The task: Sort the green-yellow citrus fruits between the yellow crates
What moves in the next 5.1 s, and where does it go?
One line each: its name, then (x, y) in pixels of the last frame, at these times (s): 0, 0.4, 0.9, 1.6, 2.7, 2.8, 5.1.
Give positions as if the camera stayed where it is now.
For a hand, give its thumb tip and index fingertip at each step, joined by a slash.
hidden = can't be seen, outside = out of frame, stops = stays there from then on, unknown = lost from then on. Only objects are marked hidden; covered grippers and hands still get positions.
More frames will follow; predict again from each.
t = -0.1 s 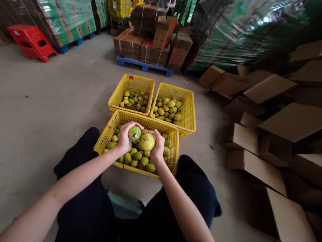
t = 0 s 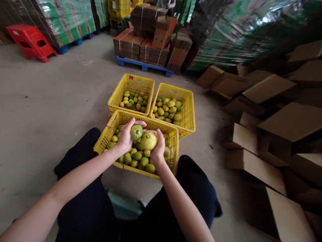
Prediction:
small green citrus fruit: (136, 132) (133, 133) (133, 130) (134, 127) (134, 125) (135, 125) hidden
large yellow citrus fruit: (146, 142) (144, 142) (145, 138) (157, 133) (157, 131) (157, 131) (136, 170)

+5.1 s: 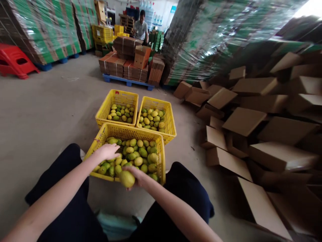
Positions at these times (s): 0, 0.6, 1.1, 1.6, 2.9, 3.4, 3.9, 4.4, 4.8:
smooth pale yellow citrus fruit: hidden hidden hidden hidden (156, 147) (153, 133) (146, 131) (146, 134) (146, 143)
bumpy green-yellow citrus fruit: hidden hidden hidden hidden hidden (134, 127) (125, 132) (125, 135) (131, 143)
left hand: (119, 155)/(120, 150) (119, 162)/(118, 160) (130, 152)/(129, 150) (132, 150)/(128, 152) unknown
right hand: (123, 164)/(125, 168) (132, 158)/(131, 157) (128, 186)/(126, 177) (138, 183)/(136, 169) (149, 150)/(154, 144) (153, 140)/(153, 127) (147, 133)/(144, 126) (144, 141)/(147, 128) (143, 149)/(149, 137)

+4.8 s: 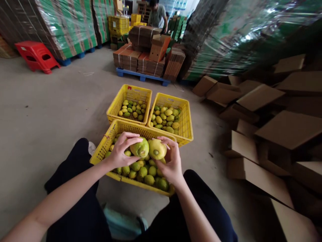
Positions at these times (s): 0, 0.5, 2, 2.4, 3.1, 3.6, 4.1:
smooth pale yellow citrus fruit: (157, 149) (151, 153) (140, 161) (141, 158) (133, 132) (139, 143) (137, 145)
bumpy green-yellow citrus fruit: (140, 148) (135, 148) (145, 152) (147, 149) (158, 144) (157, 145) (150, 150)
left hand: (141, 154)/(143, 141) (136, 137)/(137, 154) (142, 145)/(148, 143) (141, 144)/(142, 141) (139, 142)/(132, 125) (141, 150)/(143, 136) (138, 135)/(142, 153)
right hand: (153, 155)/(161, 143) (152, 144)/(151, 152) (140, 157)/(140, 144) (145, 152)/(137, 145) (151, 145)/(156, 137) (145, 148)/(156, 136) (152, 141)/(143, 147)

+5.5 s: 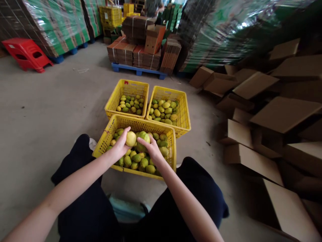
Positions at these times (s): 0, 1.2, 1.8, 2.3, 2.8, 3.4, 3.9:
smooth pale yellow citrus fruit: hidden (129, 132) (130, 128) (136, 129) (136, 128) (138, 129) (139, 133)
bumpy green-yellow citrus fruit: (143, 141) (152, 139) (150, 135) (155, 137) (157, 133) (155, 131) (154, 135)
right hand: (137, 138)/(141, 138) (155, 128)/(151, 132) (152, 125)/(149, 130) (155, 130)/(155, 132) (153, 132)/(159, 125) (148, 137)/(159, 126) (148, 140)/(157, 131)

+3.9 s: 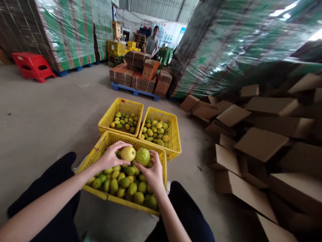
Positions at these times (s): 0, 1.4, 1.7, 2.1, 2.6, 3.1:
smooth pale yellow citrus fruit: (128, 154) (123, 150) (122, 148) (122, 146) (125, 147) (127, 144)
bumpy green-yellow citrus fruit: (143, 157) (136, 157) (137, 156) (135, 154) (138, 154) (142, 150)
left hand: (131, 163)/(131, 147) (125, 140)/(126, 144) (119, 139)/(129, 142) (119, 139)/(127, 142) (126, 141)/(128, 138) (131, 152)/(130, 137)
right hand: (136, 162)/(146, 153) (135, 149)/(134, 150) (143, 146)/(136, 147) (140, 147)/(135, 148) (140, 148)/(141, 145) (137, 155)/(147, 147)

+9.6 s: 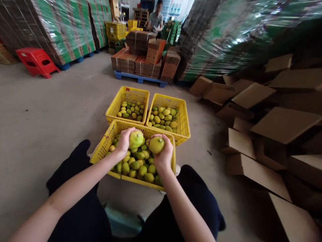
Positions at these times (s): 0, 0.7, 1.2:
smooth pale yellow citrus fruit: (156, 145) (150, 145) (154, 139)
left hand: (135, 128)/(141, 137) (134, 131)/(143, 139) (130, 127)/(136, 128)
right hand: (163, 134)/(155, 137) (158, 138)/(147, 137) (162, 130)/(154, 131)

